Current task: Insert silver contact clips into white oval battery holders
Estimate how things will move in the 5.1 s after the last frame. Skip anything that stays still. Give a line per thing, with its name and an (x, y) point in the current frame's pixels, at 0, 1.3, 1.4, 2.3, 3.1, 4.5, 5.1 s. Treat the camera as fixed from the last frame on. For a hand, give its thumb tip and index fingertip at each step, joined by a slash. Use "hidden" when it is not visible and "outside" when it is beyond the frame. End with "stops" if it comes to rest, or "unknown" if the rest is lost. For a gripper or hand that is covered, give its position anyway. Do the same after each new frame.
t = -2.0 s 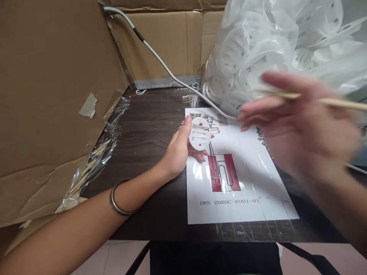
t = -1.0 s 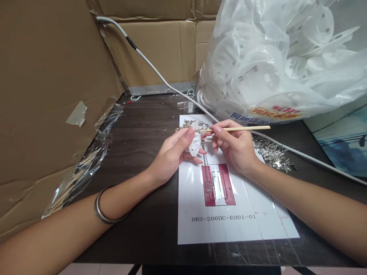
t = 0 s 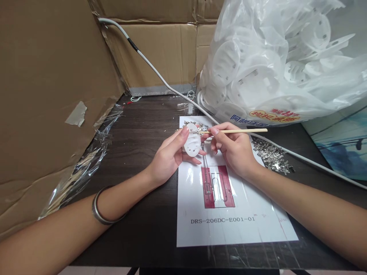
white oval battery holder: (192, 141) (191, 141) (192, 141) (194, 142) (189, 140) (184, 141) (185, 142)
left hand: (192, 126)/(203, 131) (187, 124)/(203, 129) (189, 125)/(203, 129) (191, 129)/(202, 128) (185, 120)/(200, 148) (180, 115)/(200, 132) (179, 123)/(200, 130)
right hand: (208, 129)/(211, 135) (205, 127)/(207, 134) (204, 128)/(207, 135) (211, 126)/(213, 138) (206, 128)/(204, 132) (203, 135)/(203, 144) (205, 134)/(205, 140)

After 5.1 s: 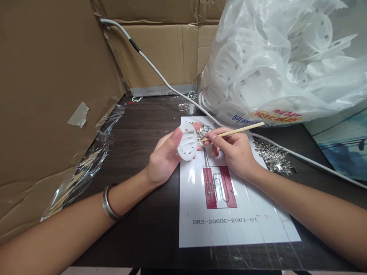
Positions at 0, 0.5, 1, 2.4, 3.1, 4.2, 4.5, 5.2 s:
white oval battery holder: (188, 143) (185, 139) (191, 144) (194, 151) (192, 151) (194, 152) stops
left hand: (182, 124)/(202, 131) (181, 123)/(198, 124) (188, 119)/(211, 144) (195, 130)/(207, 144) (194, 128)/(205, 148) (197, 128)/(198, 151) (198, 129)/(201, 149) (196, 130)/(197, 150)

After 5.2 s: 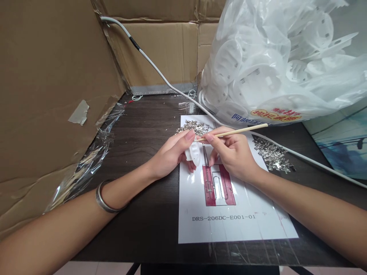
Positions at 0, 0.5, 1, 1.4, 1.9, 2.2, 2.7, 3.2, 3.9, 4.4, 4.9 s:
white oval battery holder: (194, 151) (195, 152) (195, 150) (189, 145) (179, 139) (182, 142) (184, 144) stops
thin wooden stick: (232, 132) (233, 134) (234, 134) (238, 131) (237, 132) (236, 133) (220, 160) (216, 159) (221, 161) (223, 154) (235, 166)
left hand: (195, 127)/(197, 148) (197, 132)/(195, 151) (194, 127)/(205, 144) (177, 118)/(201, 145) (155, 112)/(196, 145) (158, 116)/(193, 147) (174, 121)/(194, 152) (176, 122)/(191, 159) (181, 125)/(196, 149) (176, 121)/(191, 159) (177, 122)/(197, 149)
right hand: (202, 134)/(203, 142) (202, 135)/(202, 143) (205, 133)/(205, 141) (210, 128)/(212, 136) (210, 130)/(209, 142) (210, 131)/(208, 141) (203, 179)/(214, 180) (197, 178)/(215, 171) (207, 170)/(225, 163) (216, 149)/(227, 147) (221, 139)/(227, 147)

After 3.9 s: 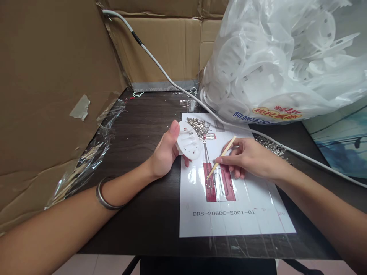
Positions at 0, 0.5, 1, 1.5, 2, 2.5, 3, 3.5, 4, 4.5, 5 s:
white oval battery holder: (188, 141) (188, 140) (188, 140) (188, 140) (192, 147) (200, 159) (198, 159) (193, 151) (191, 145) (191, 142) (194, 146)
thin wooden stick: (221, 157) (224, 151) (236, 163) (235, 164) (232, 165) (228, 167) (233, 161) (229, 176) (226, 192) (288, 133) (251, 148)
left hand: (184, 120)/(198, 145) (179, 116)/(193, 155) (180, 117)/(198, 145) (185, 118)/(196, 151) (181, 123)/(205, 157) (202, 131)/(229, 166) (194, 127)/(220, 163) (203, 128)/(203, 158) (189, 120)/(204, 149) (187, 116)/(201, 152) (192, 122)/(203, 158)
right hand: (208, 166)/(225, 159) (216, 146)/(228, 144) (222, 136)/(227, 144) (222, 133)/(226, 153) (222, 135)/(213, 148) (217, 135)/(208, 150) (223, 130)/(211, 143) (229, 179)/(205, 168) (228, 190)/(209, 167) (235, 129)/(236, 142) (260, 106)/(240, 125)

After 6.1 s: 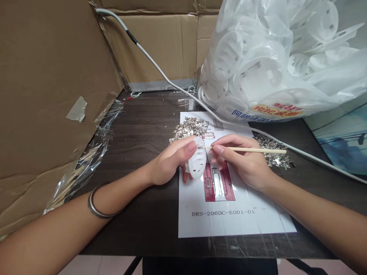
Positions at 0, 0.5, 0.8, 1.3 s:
thin wooden stick: (245, 150) (248, 165) (249, 159) (247, 156)
left hand: (196, 141)/(199, 158) (203, 142)/(200, 159) (207, 143)/(195, 161) (210, 145)/(198, 160)
right hand: (209, 153)/(213, 149) (202, 148)/(199, 146) (199, 155)/(199, 146) (199, 156)/(200, 146)

